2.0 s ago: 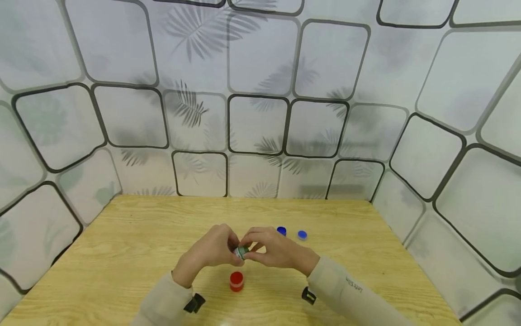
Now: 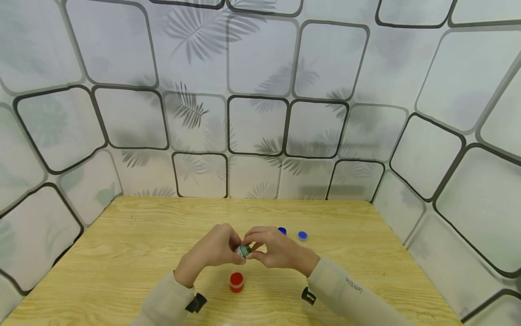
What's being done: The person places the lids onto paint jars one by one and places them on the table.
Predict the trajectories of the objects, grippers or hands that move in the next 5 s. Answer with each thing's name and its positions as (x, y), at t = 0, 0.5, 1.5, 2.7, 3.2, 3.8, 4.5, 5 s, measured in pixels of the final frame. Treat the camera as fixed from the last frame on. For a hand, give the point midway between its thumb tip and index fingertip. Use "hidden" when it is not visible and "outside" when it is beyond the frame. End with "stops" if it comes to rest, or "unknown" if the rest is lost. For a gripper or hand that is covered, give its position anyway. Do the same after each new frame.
green jar lid: (245, 251) (243, 246) (246, 237) stops
blue paint jar: (282, 231) (282, 231) (282, 231) (282, 231) (282, 231) (287, 234) (279, 227) (266, 224)
left hand: (245, 259) (242, 253) (242, 242) (260, 234) (278, 234) (282, 237) (275, 231) (263, 228)
right hand: (244, 252) (247, 248) (263, 242) (290, 239) (301, 234) (303, 233) (303, 233) (299, 234)

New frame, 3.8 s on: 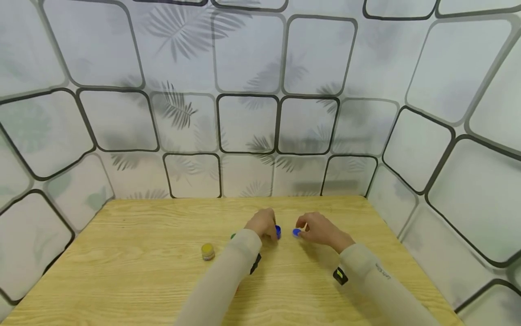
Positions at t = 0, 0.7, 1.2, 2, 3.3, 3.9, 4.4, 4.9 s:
blue paint jar: (278, 233) (269, 226) (256, 223) (240, 232) (232, 241) (234, 243) (237, 246) (237, 248)
blue jar lid: (296, 233) (296, 233) (296, 233) (298, 235) (260, 236) (255, 235) (251, 242) (249, 244)
left hand: (275, 235) (268, 229) (256, 227) (244, 236) (239, 245) (241, 248) (243, 250) (245, 252)
right hand: (297, 230) (297, 230) (293, 231) (293, 235) (257, 238) (251, 238) (249, 245) (247, 247)

